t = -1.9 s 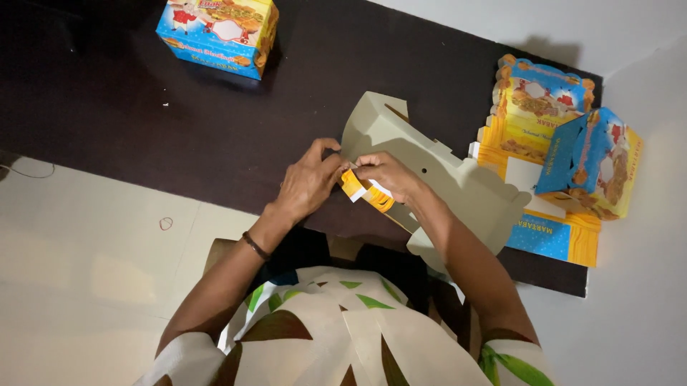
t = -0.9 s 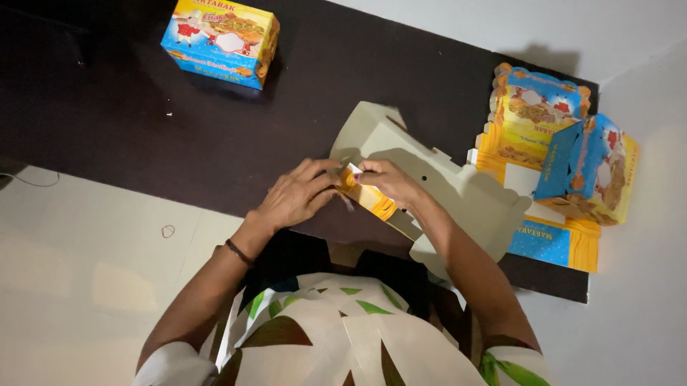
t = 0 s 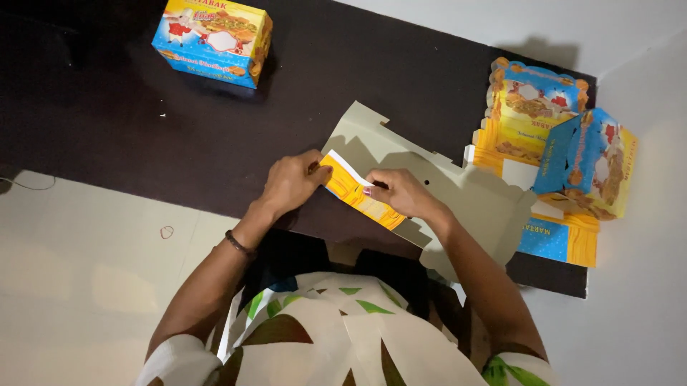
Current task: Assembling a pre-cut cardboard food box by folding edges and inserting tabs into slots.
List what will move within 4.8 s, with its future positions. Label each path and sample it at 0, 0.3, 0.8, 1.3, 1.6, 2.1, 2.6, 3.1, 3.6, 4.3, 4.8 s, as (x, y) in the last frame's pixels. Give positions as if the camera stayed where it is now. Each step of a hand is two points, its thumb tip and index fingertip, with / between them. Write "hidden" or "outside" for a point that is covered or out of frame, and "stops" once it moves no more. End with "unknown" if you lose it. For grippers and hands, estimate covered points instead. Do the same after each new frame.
cardboard food box with plain cream interior: (425, 195) (425, 196) (429, 200) (429, 199) (426, 199) (395, 175) (353, 136) stops
left hand: (328, 169)/(323, 171) (320, 173)/(319, 174) (350, 187)/(349, 185) (356, 200)/(347, 191) (356, 197)/(349, 193) (338, 206)/(328, 210) (348, 203)/(341, 218) (360, 200)/(353, 208) (366, 203)/(361, 209) (370, 204)/(367, 210) (369, 205)/(367, 209)
right hand: (365, 193)/(364, 197) (367, 191)/(364, 193) (352, 215)/(359, 215) (352, 218)/(353, 220) (348, 219)/(348, 221) (341, 220)/(347, 225) (381, 207)/(376, 192) (374, 210)/(374, 214) (365, 205)/(371, 214) stops

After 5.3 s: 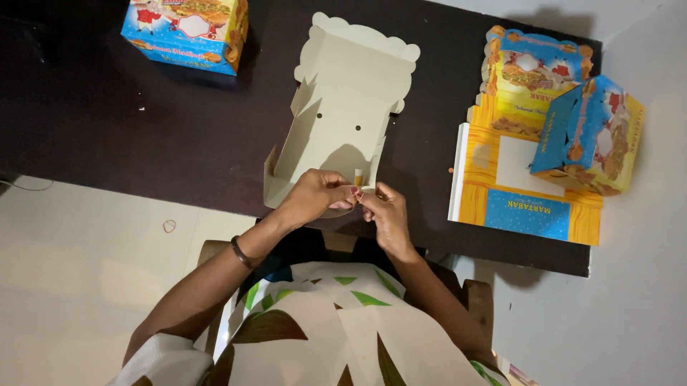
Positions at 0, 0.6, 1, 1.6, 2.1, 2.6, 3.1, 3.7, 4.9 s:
right hand: (357, 193)/(363, 197) (356, 194)/(361, 195) (359, 195)/(361, 195) (364, 191)/(365, 194) (365, 193)/(363, 196) (363, 193)/(366, 196) (365, 192)/(363, 196) (367, 190)/(368, 194) (371, 191)/(374, 189)

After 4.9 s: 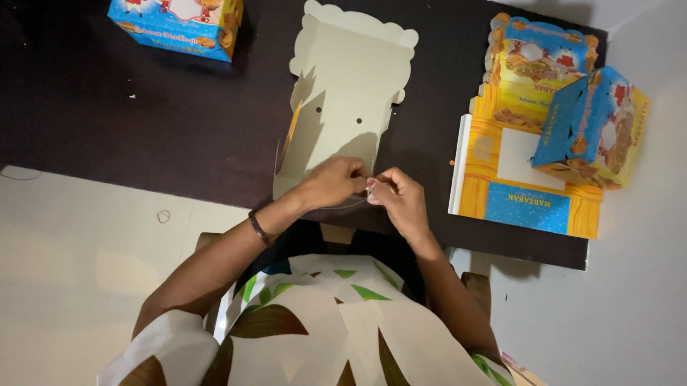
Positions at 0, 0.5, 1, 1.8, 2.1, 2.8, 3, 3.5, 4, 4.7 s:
left hand: (367, 181)/(365, 186) (368, 180)/(359, 174) (375, 184)/(366, 194) (372, 192)/(376, 159) (372, 189)/(362, 166) (275, 167)/(289, 140) (299, 187)/(314, 162) (324, 166)/(341, 148) (345, 165)/(349, 166) (340, 168)/(344, 171)
right hand: (371, 184)/(374, 181) (378, 183)/(376, 182) (373, 193)/(375, 181) (382, 192)/(378, 177) (387, 192)/(388, 172) (355, 216)/(352, 197) (391, 202)/(390, 188) (370, 210)/(387, 185) (379, 200)/(384, 198) (390, 199)/(394, 197)

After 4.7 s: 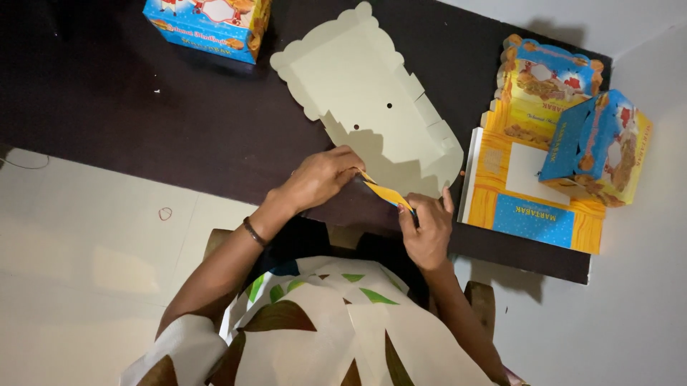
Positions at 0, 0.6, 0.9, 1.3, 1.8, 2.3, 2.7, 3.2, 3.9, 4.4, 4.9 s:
cardboard food box with plain cream interior: (370, 114) (366, 116) (366, 117) (365, 116) (320, 146) (314, 157) stops
left hand: (356, 171)/(360, 174) (376, 160)/(386, 167) (373, 161)/(385, 169) (373, 163)/(389, 169) (381, 186)/(378, 184) (386, 187)/(386, 190) (388, 188)/(375, 192) (389, 185)/(386, 193) (380, 191)/(387, 192) (378, 224)/(375, 222) (371, 230)/(376, 221)
right hand: (401, 205)/(406, 203) (392, 190)/(398, 185) (392, 188)/(398, 181) (392, 189)/(398, 189) (401, 191)/(401, 190) (397, 194)/(396, 195) (401, 200)/(395, 201) (405, 198)/(399, 199) (429, 193)/(424, 195) (424, 196)/(417, 191) (413, 189)/(413, 185)

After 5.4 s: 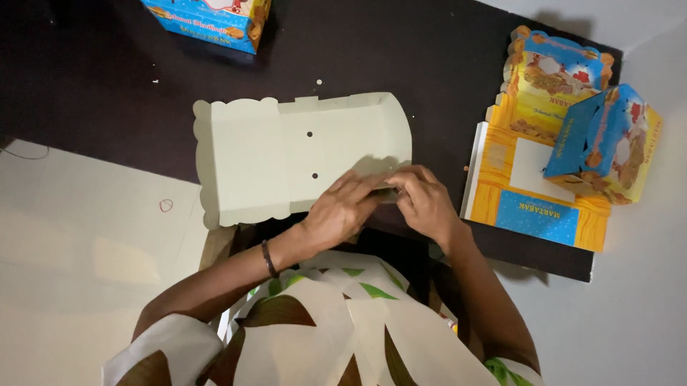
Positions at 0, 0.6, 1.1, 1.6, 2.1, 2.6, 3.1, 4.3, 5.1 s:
cardboard food box with plain cream interior: (306, 158) (303, 157) (303, 158) (300, 162) (300, 164) (301, 166) (301, 168) (299, 182) (326, 132)
left hand: (379, 200)/(378, 203) (367, 192)/(375, 192) (380, 191)/(381, 191) (379, 187)/(370, 188) (378, 191)/(371, 195) (379, 201)/(382, 198) (384, 205)/(395, 195) (376, 206)/(372, 212) (385, 194)/(381, 191)
right hand: (401, 186)/(389, 181) (389, 194)/(392, 182) (392, 195)/(389, 198) (395, 197)/(387, 197) (395, 196)/(392, 206) (394, 198)/(393, 196) (394, 201)/(388, 200) (392, 196)/(394, 191) (403, 195)/(400, 186)

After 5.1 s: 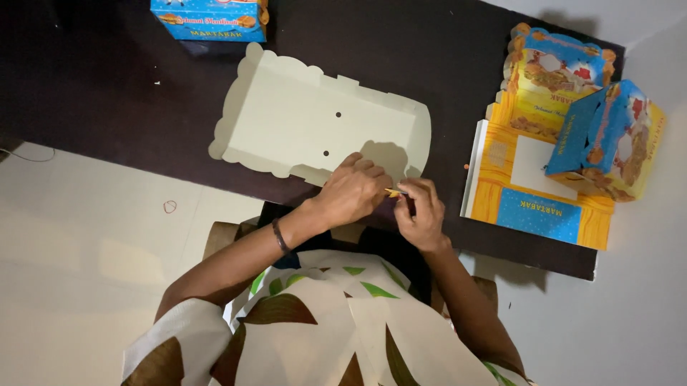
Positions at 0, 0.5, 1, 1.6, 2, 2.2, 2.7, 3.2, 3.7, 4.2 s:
cardboard food box with plain cream interior: (325, 131) (325, 134) (334, 141) (333, 145) (337, 147) (338, 148) (356, 150) (361, 151) (371, 131) (378, 113)
left hand: (385, 192)/(380, 189) (386, 189)/(383, 188) (332, 212)/(347, 178) (356, 188)/(362, 184) (358, 192)/(365, 186) (362, 191)/(366, 188) (362, 205)/(374, 198) (371, 205)/(379, 207) (356, 175)/(360, 170) (329, 107)/(343, 99)
right hand: (403, 193)/(399, 184) (397, 192)/(395, 180) (413, 187)/(405, 178) (406, 186)/(411, 185) (411, 188)/(417, 186) (409, 189)/(415, 188) (416, 217)/(420, 203) (450, 142)/(454, 123) (455, 169)/(457, 163) (393, 216)/(396, 185)

